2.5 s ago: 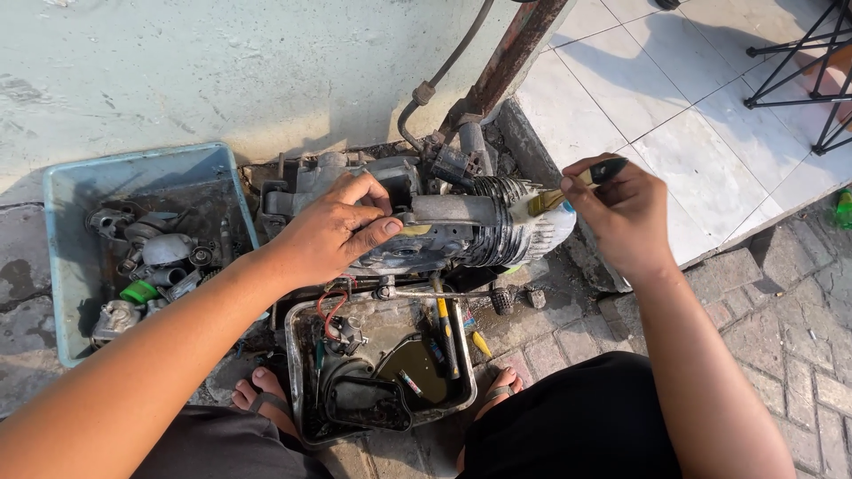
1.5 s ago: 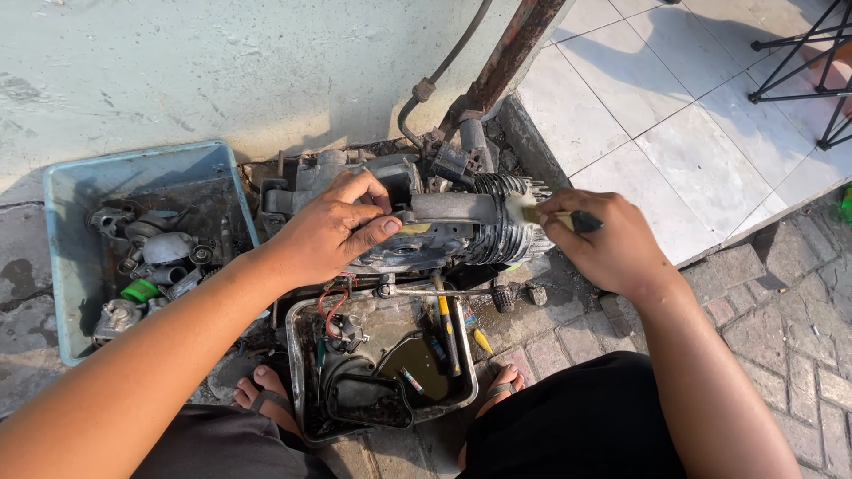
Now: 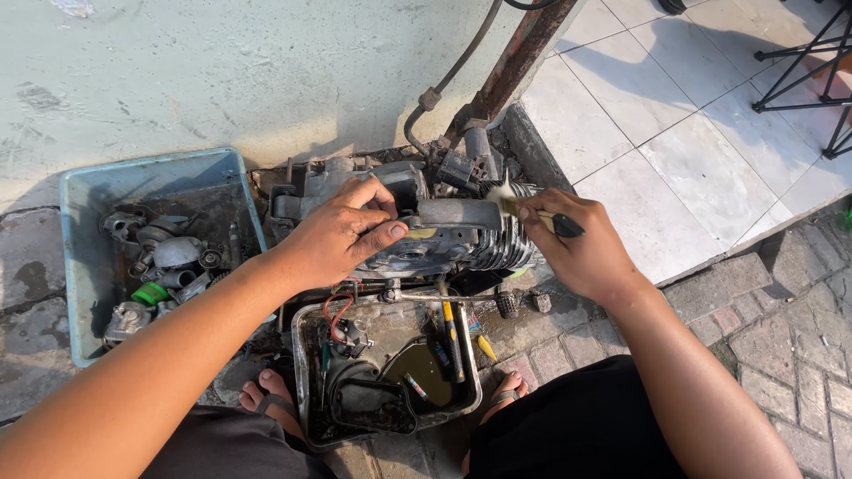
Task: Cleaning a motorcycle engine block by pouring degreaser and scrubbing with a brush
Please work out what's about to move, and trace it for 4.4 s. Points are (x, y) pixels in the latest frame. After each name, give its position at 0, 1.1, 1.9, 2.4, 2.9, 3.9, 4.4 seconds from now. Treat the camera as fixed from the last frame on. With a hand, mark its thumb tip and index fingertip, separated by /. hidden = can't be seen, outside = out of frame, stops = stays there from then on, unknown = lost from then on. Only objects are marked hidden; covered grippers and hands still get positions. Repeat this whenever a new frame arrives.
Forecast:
paintbrush with black-tipped wooden handle: (535, 213) (542, 221) (479, 309) (483, 290) (541, 223) (532, 240) (558, 230)
right hand: (527, 206)/(516, 218) (532, 230)/(526, 224) (474, 324)/(473, 317) (475, 301)/(480, 294) (530, 222)/(517, 229) (515, 234)/(509, 248) (549, 231)/(544, 242)

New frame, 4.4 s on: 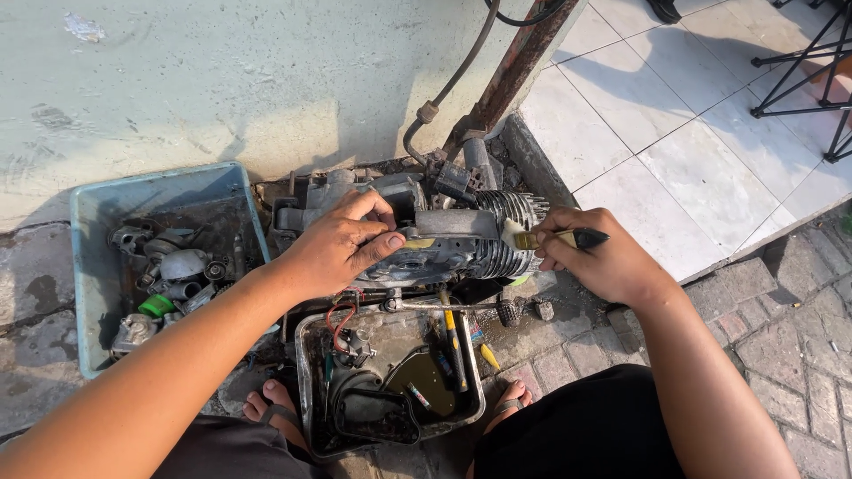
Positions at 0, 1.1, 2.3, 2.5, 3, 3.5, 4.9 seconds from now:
paintbrush with black-tipped wooden handle: (552, 238) (540, 225) (483, 309) (476, 305) (435, 317) (383, 317) (416, 313)
right hand: (544, 240)/(539, 250) (528, 221)/(524, 238) (481, 319)/(482, 316) (471, 326)/(464, 309) (433, 333)/(430, 319) (378, 333)/(379, 320) (420, 330)/(413, 318)

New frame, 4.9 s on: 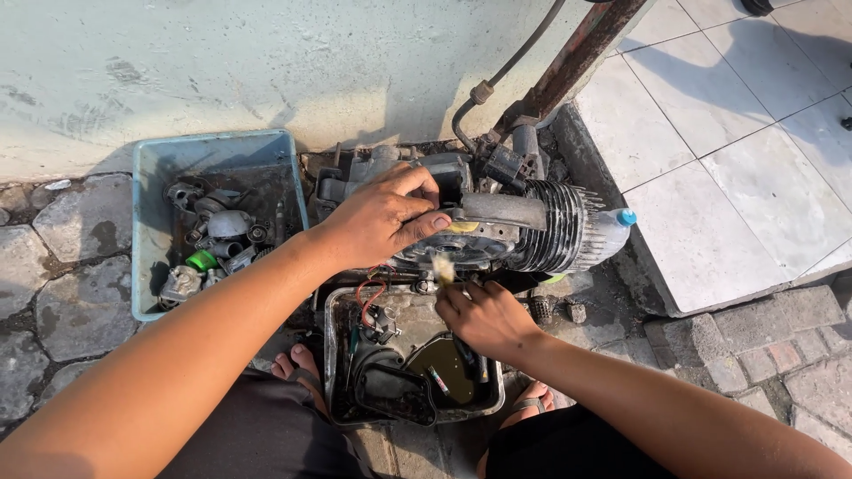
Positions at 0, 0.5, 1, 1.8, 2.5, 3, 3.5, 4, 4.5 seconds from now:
paintbrush with black-tipped wooden handle: (449, 298) (450, 300) (430, 290) (438, 284) (465, 291) (487, 287) (469, 297) (428, 286) (412, 279)
right hand: (451, 315)/(446, 302) (448, 308)/(445, 298) (432, 304)/(427, 292) (435, 302)/(440, 289) (462, 306)/(468, 295) (479, 297)/(485, 289) (463, 318)/(467, 311) (424, 287)/(427, 277) (413, 287)/(415, 275)

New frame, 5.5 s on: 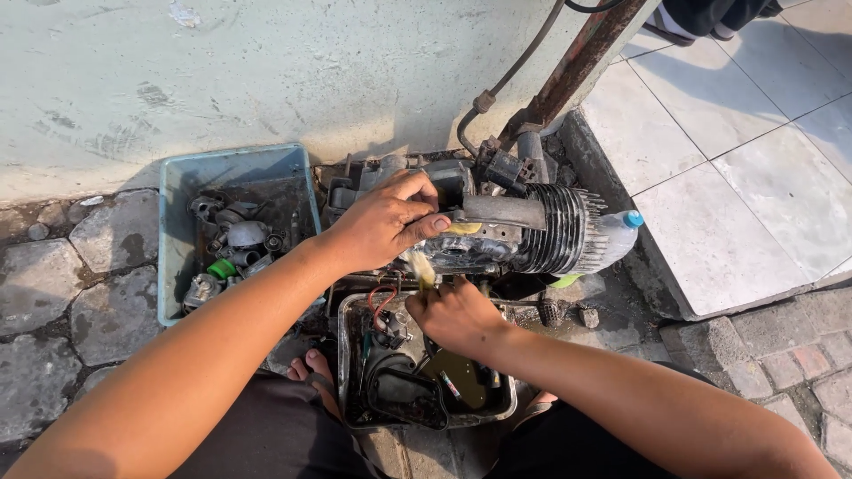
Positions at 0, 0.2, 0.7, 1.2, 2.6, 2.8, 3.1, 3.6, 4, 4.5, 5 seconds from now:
paintbrush with black-tipped wooden handle: (427, 295) (432, 294) (435, 301) (630, 226) (590, 293) (579, 301) (562, 329) (567, 310) (655, 243) (671, 202) (536, 297)
right hand: (432, 317)/(430, 304) (436, 303)/(434, 292) (443, 315)/(436, 303) (613, 229)/(603, 215) (585, 326)/(573, 313) (568, 331)/(572, 316) (591, 353)/(552, 334) (576, 334)/(557, 319) (660, 242)/(617, 218) (676, 179)/(662, 191) (528, 305)/(527, 301)

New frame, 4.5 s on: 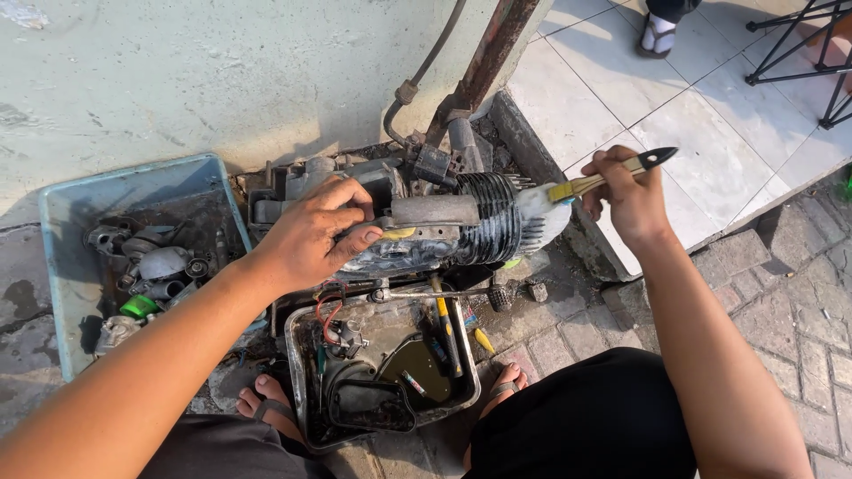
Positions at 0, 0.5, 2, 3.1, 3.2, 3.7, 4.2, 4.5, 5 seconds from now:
paintbrush with black-tipped wooden handle: (595, 181) (479, 291) (533, 209) (485, 295) (501, 279) (485, 287) (467, 307) (495, 289) (460, 301)
right hand: (596, 158)/(586, 171) (472, 302)/(471, 296) (516, 204)/(510, 207) (480, 308)/(480, 300) (493, 280)/(502, 281) (481, 293)/(485, 295) (460, 320)/(464, 317) (486, 290)/(493, 288) (465, 318)/(454, 311)

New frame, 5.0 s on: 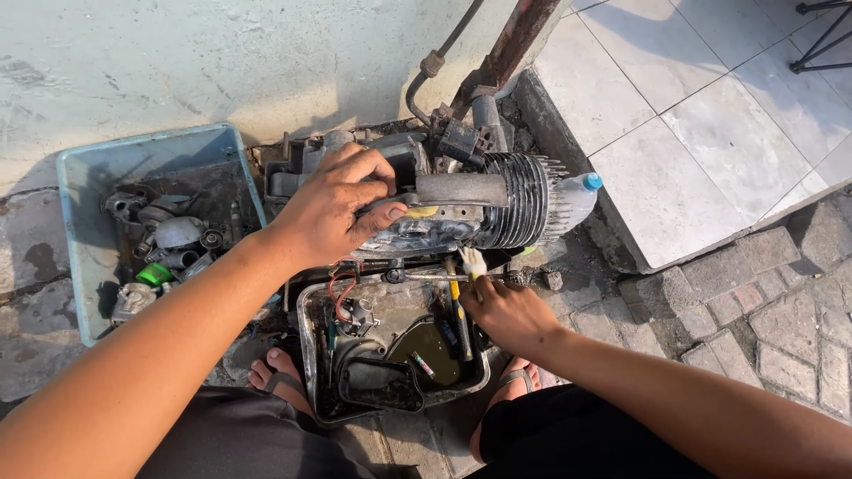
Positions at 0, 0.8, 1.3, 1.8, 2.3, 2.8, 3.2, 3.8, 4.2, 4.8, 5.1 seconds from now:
paintbrush with black-tipped wooden handle: (479, 287) (495, 281) (560, 244) (525, 275) (493, 301) (518, 252) (489, 293) (496, 283) (532, 258) (538, 246) (497, 301)
right hand: (484, 305)/(472, 297) (495, 297)/(492, 292) (547, 259)/(551, 252) (519, 287)/(520, 284) (505, 312)/(500, 313) (504, 265)/(508, 269) (476, 331)/(490, 327) (491, 312)/(497, 309) (513, 273)/(522, 271) (515, 262)/(530, 256) (496, 334)/(500, 331)

